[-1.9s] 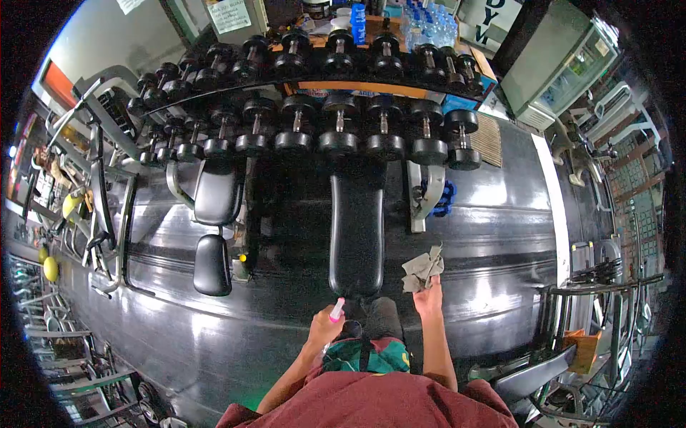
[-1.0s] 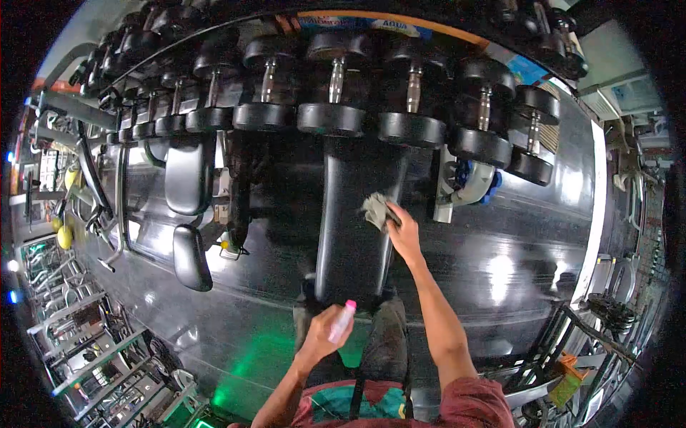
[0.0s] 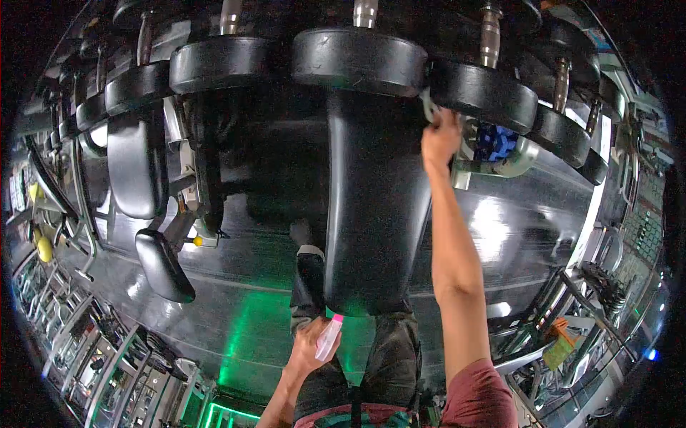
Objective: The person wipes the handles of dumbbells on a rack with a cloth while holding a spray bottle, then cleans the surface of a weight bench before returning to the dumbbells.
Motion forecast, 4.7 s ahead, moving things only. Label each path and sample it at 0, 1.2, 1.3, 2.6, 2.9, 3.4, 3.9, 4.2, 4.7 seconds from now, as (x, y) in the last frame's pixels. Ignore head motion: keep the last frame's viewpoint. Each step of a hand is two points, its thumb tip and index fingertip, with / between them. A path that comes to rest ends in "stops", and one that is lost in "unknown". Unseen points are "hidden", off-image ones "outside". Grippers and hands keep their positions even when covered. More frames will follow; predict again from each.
grey cloth: (431, 108) (330, 102) (364, 106) (345, 118) (432, 138) (362, 142) (348, 156) (396, 169) (356, 171)
spray bottle with pink nozzle: (329, 338) (314, 302) (316, 305) (316, 319) (318, 327) (328, 326) (329, 333) (329, 339) (332, 342)
left hand: (338, 333)/(336, 326) (328, 296)/(328, 289) (331, 300)/(331, 292) (330, 316)/(329, 309) (335, 324)/(334, 317) (344, 323)/(344, 315) (350, 328)/(349, 322) (352, 331)/(349, 328) (354, 335)/(352, 333)
right hand: (432, 120)/(433, 107) (352, 103)/(331, 94) (382, 108)/(361, 96) (340, 143)/(323, 136) (432, 150)/(426, 134) (369, 160)/(357, 150) (336, 172)/(325, 162) (401, 185)/(392, 176) (336, 188)/(327, 176)

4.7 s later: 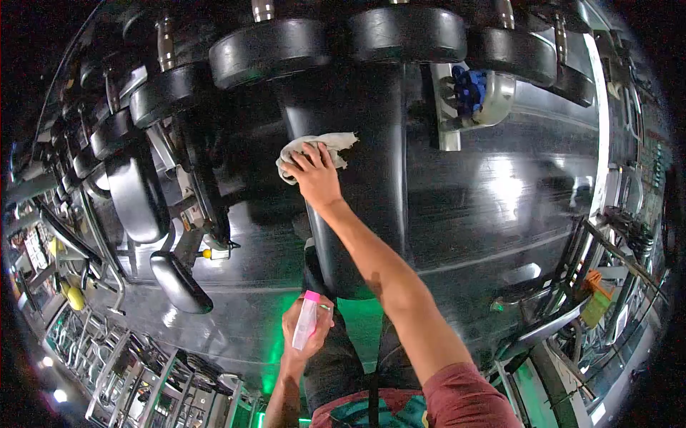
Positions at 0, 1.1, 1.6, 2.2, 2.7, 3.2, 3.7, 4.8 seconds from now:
grey cloth: (315, 152) (376, 172) (358, 196) (330, 217) (325, 233) (364, 244) (395, 257) (366, 288)
spray bottle with pink nozzle: (305, 320) (349, 342) (322, 362) (315, 367) (322, 370) (331, 373) (342, 383) (324, 389)
left hand: (328, 312)/(325, 310) (365, 340)/(363, 330) (337, 360)/(335, 353) (329, 367)/(327, 360) (335, 369)/(333, 363) (344, 371)/(343, 365) (357, 376)/(356, 372) (335, 386)/(334, 382)
right hand: (300, 172)/(289, 164) (377, 184)/(368, 173) (367, 207)/(355, 199) (338, 230)/(323, 226) (317, 246)/(305, 240) (356, 258)/(345, 250) (393, 266)/(383, 260) (367, 301)/(354, 297)

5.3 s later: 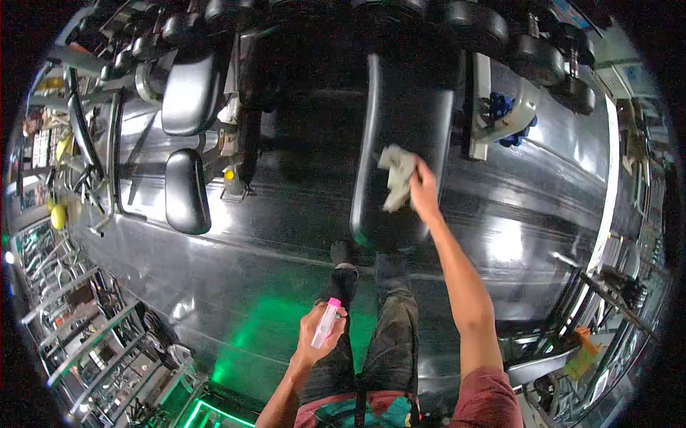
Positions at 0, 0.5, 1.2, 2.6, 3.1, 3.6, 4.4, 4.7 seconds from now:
grey cloth: (398, 174) (396, 71) (366, 173) (378, 253) (435, 187) (409, 244) (431, 213) (427, 206)
spray bottle with pink nozzle: (326, 323) (335, 302) (319, 294) (336, 305) (349, 297) (347, 290) (386, 263) (399, 257)
left hand: (341, 322)/(340, 314) (353, 293)/(350, 286) (337, 286)/(332, 278) (357, 303)/(353, 293) (367, 297)/(365, 287) (368, 290)/(365, 278) (402, 265)/(401, 256) (417, 257)/(414, 253)
right hand: (411, 171)/(410, 158) (398, 53)/(400, 45) (353, 191)/(346, 187) (401, 254)/(394, 250) (435, 203)/(440, 191) (422, 248)/(421, 232) (433, 227)/(439, 214) (421, 220)/(423, 201)

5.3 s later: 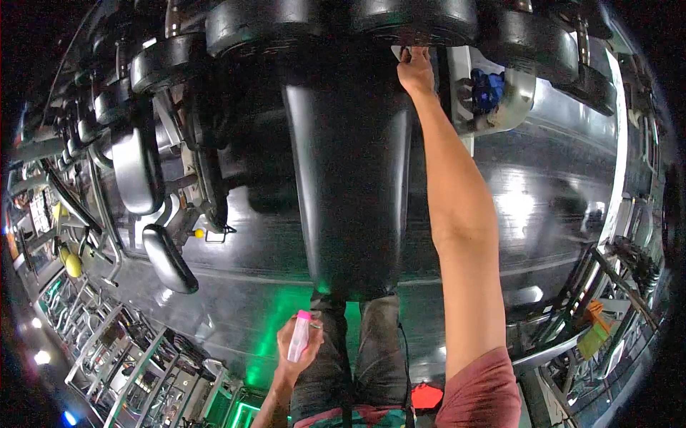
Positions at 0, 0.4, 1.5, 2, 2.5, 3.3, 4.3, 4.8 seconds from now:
grey cloth: (401, 52) (389, 204) outside outside outside (571, 406) hidden hidden
spray bottle with pink nozzle: (299, 337) (298, 336) outside outside outside outside hidden hidden
left hand: (322, 327)/(316, 320) (318, 330)/(315, 325) outside outside outside outside unknown
right hand: (403, 55)/(415, 32) (391, 223)/(381, 202) outside outside outside (592, 398)/(589, 389) unknown

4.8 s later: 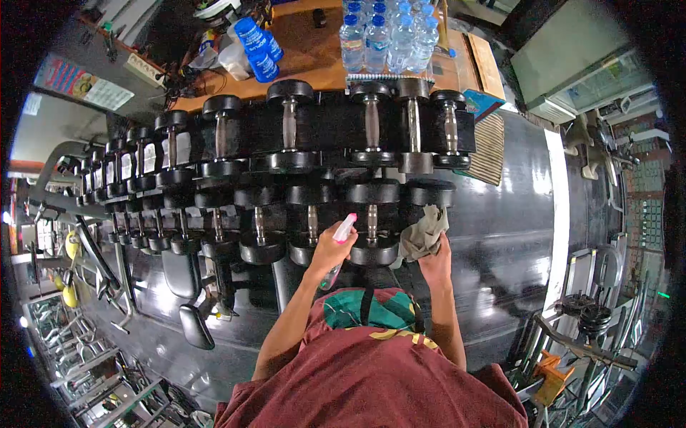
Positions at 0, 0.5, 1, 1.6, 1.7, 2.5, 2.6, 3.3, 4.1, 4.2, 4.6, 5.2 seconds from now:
grey cloth: (423, 233) (424, 219) (376, 185) (387, 193) (401, 193) (393, 184) (379, 183) (366, 183) (351, 183) (364, 188) (386, 224) (357, 219)
spray bottle with pink nozzle: (343, 232) (362, 215) (326, 246) (335, 252) (332, 254) (333, 265) (333, 266) (325, 271) (332, 268) (332, 268) (332, 271) (326, 277)
left hand: (356, 235)/(354, 233) (372, 220)/(369, 218) (339, 248)/(337, 246) (349, 255)/(346, 251) (346, 258)/(344, 254) (345, 269)/(344, 263) (345, 269)/(344, 263) (336, 275)/(334, 270) (343, 271)/(341, 266) (344, 271)/(342, 267) (344, 273)/(342, 269) (339, 282)/(336, 275)
right hand: (434, 236)/(430, 224) (429, 218)/(433, 210) (352, 202)/(344, 194) (392, 203)/(393, 188) (402, 201)/(407, 188) (391, 179)/(400, 179) (384, 180)/(391, 177) (400, 171)/(407, 165) (366, 187)/(359, 177) (372, 196)/(362, 186) (393, 216)/(391, 212) (367, 218)/(364, 213)

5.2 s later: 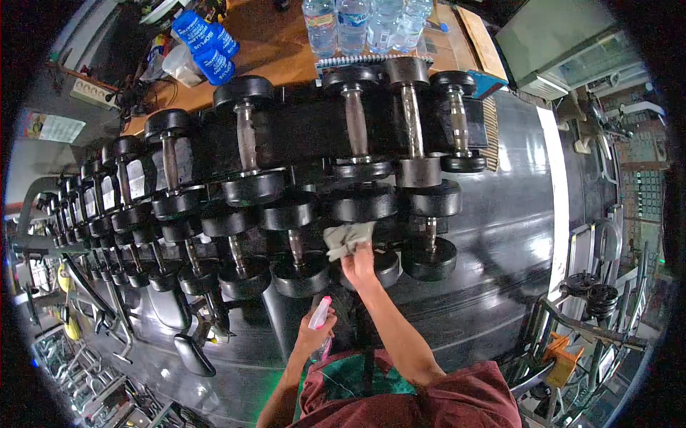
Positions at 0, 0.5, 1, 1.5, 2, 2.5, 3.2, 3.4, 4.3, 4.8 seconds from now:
grey cloth: (347, 239) (335, 231) (413, 228) (431, 280) (380, 235) (383, 257) (359, 270) (388, 247) (348, 251) (372, 270)
spray bottle with pink nozzle: (319, 315) (313, 320) (324, 305) (353, 290) (359, 288) (347, 311) (334, 317) (333, 318) (332, 330) (335, 329)
left hand: (334, 319)/(331, 310) (327, 322)/(323, 315) (339, 306)/(335, 299) (361, 293)/(357, 288) (369, 291)/(362, 288) (359, 312)/(355, 310) (346, 318)/(343, 315) (345, 318)/(342, 315) (344, 331)/(339, 327) (347, 331)/(344, 326)
right hand: (359, 237)/(356, 231) (358, 223)/(354, 220) (426, 235)/(418, 225) (444, 287)/(443, 272) (385, 248)/(387, 231) (383, 244)/(379, 240) (372, 266)/(363, 260) (388, 249)/(391, 245) (334, 254)/(335, 250) (386, 269)/(378, 261)

